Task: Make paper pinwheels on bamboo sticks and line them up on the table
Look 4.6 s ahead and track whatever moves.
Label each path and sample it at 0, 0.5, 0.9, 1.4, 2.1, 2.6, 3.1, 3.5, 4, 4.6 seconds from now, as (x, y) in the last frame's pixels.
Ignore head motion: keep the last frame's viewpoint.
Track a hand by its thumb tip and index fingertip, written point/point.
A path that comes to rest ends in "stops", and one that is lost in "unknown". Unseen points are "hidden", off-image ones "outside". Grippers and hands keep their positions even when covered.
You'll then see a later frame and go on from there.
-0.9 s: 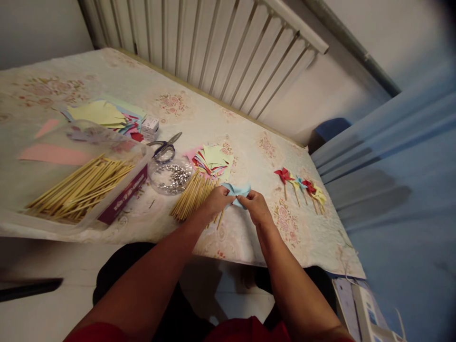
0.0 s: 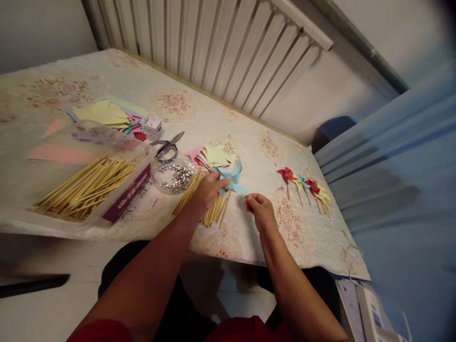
light blue paper pinwheel: (232, 181) (230, 187) (220, 216) (224, 243) (220, 242) (221, 244) (221, 243) (222, 244) (223, 244) (261, 259)
bamboo stick: (224, 213) (224, 213) (251, 225) (300, 248) outside outside outside outside outside outside
left hand: (232, 181)/(230, 181) (231, 188)/(229, 187) (223, 215)/(221, 211) (227, 244)/(224, 239) (222, 242)/(220, 236) (224, 244)/(222, 239) (223, 244)/(221, 238) (224, 245)/(222, 238) (226, 245)/(222, 239) (269, 263)/(254, 257)
right hand: (247, 196)/(246, 199) (228, 217)/(223, 217) (241, 223)/(239, 225) (275, 230)/(273, 226) (341, 271)/(330, 250) (338, 269)/(327, 253) (344, 271)/(324, 253) (343, 271)/(324, 254) (342, 271)/(323, 254) (333, 269)/(316, 252)

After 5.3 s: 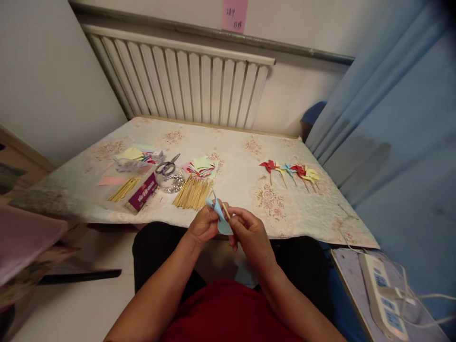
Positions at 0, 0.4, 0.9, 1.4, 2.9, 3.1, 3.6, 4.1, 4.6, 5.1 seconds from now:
light blue paper pinwheel: (220, 216) (215, 217) (213, 218) (213, 218) (216, 216) (219, 216) (225, 206) (221, 200) (220, 203) (220, 204)
bamboo stick: (229, 219) (226, 222) (223, 224) (223, 222) hidden hidden hidden (230, 221) (229, 227) (228, 229)
left hand: (221, 215)/(218, 215) (219, 218)/(214, 218) (217, 216)/(211, 218) (219, 215)/(213, 218) (221, 212)/(215, 215) (222, 213)/(216, 214) (224, 205)/(227, 204) (223, 197)/(218, 199) (222, 200)/(218, 202) (223, 202)/(218, 204)
right hand: (229, 218)/(224, 212) (224, 222)/(218, 216) (222, 226)/(217, 218) (224, 227)/(217, 219) (223, 224)/(216, 217) (223, 224)/(218, 217) (228, 221)/(228, 211) (232, 227)/(231, 227) (231, 230)/(230, 229) (229, 235)/(228, 235)

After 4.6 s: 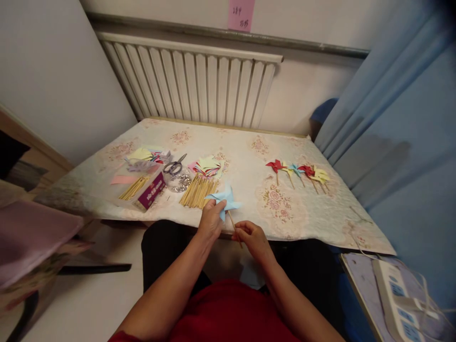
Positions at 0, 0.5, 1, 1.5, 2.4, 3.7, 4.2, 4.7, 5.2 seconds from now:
light blue paper pinwheel: (226, 202) (226, 203) (226, 204) (224, 205) (225, 205) (228, 205) (228, 205) (231, 203) (251, 194)
bamboo stick: (234, 226) (234, 229) (233, 229) (233, 231) (234, 229) (235, 230) (235, 230) (238, 226) (256, 219)
left hand: (228, 200)/(223, 201) (228, 202)/(223, 203) (228, 202)/(222, 205) (227, 203)/(220, 207) (229, 203)/(223, 206) (229, 203)/(225, 203) (230, 204)/(229, 203) (229, 201)/(235, 204) (228, 214)/(228, 216)
right hand: (236, 229)/(235, 228) (235, 235)/(234, 234) (234, 235)/(234, 236) (234, 236)/(233, 237) (236, 235)/(234, 235) (236, 236)/(234, 236) (236, 235)/(235, 235) (239, 232)/(237, 231) (255, 218)/(255, 221)

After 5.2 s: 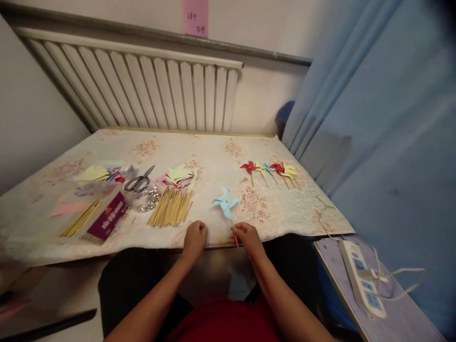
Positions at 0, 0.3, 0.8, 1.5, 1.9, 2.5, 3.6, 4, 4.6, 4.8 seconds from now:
light blue paper pinwheel: (226, 202) (242, 197) (260, 191) (253, 198) (254, 199) (255, 199) (275, 169) (276, 170) stops
bamboo stick: (233, 228) (247, 221) (265, 209) (264, 210) (267, 213) (266, 212) (282, 181) (281, 182) (282, 188) (282, 188)
left hand: (205, 227)/(206, 230) (205, 220)/(205, 223) (206, 214)/(204, 217) stops
right hand: (232, 228)/(233, 230) (247, 219)/(247, 222) (266, 211)/(265, 214) (269, 213)/(266, 216) (272, 215)/(270, 216) (274, 217)/(271, 219) (285, 186)/(283, 187) (285, 187)/(283, 187) (283, 202)/(279, 200) (267, 208)/(263, 208)

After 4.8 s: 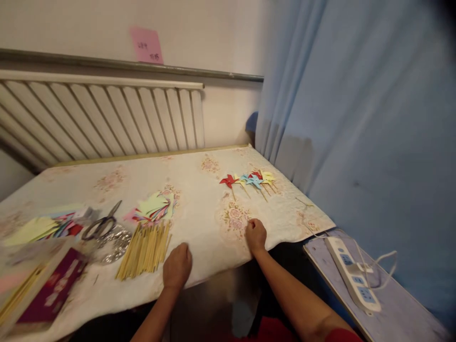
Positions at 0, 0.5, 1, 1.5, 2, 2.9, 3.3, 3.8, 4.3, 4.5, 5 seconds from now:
left hand: (188, 249)/(187, 252) (184, 260)/(188, 261) (157, 268)/(160, 270) (165, 245)/(167, 248) (163, 239)/(163, 241) (152, 237)/(153, 238) stops
right hand: (253, 223)/(249, 224) (239, 233)/(238, 233) (238, 234)/(238, 233) (238, 234)/(237, 233) (202, 212)/(202, 213) (151, 214)/(152, 214) (152, 215)/(152, 216) (154, 214)/(152, 215) (153, 213)/(152, 214) (155, 211)/(152, 212) (155, 199)/(154, 200)

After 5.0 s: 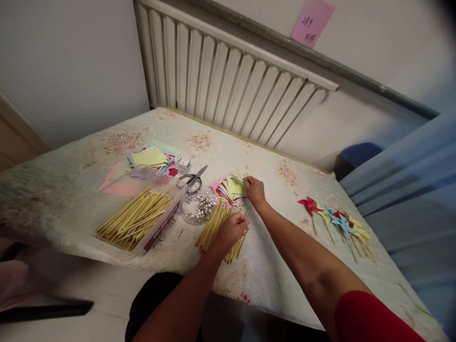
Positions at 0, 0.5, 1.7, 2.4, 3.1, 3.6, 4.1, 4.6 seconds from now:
pale green paper square: (238, 183) (247, 179) (277, 250) (277, 250) (277, 250) (277, 250) (277, 250) hidden
yellow paper square: (234, 189) (234, 189) (234, 189) (234, 189) (262, 177) (260, 217) (263, 229) (262, 229)
left hand: (247, 224)/(247, 225) (246, 222)/(248, 221) (247, 218)/(246, 224) (246, 219)/(245, 222) (245, 212)/(244, 212) (249, 216)/(246, 208) (251, 222)/(248, 220) (250, 221)/(250, 216)
right hand: (246, 181)/(242, 181) (257, 177)/(252, 176) (268, 201)/(265, 197) (240, 193)/(236, 191) (273, 182)/(268, 177) (270, 219)/(268, 216) (264, 223)/(262, 220) (262, 224)/(260, 221)

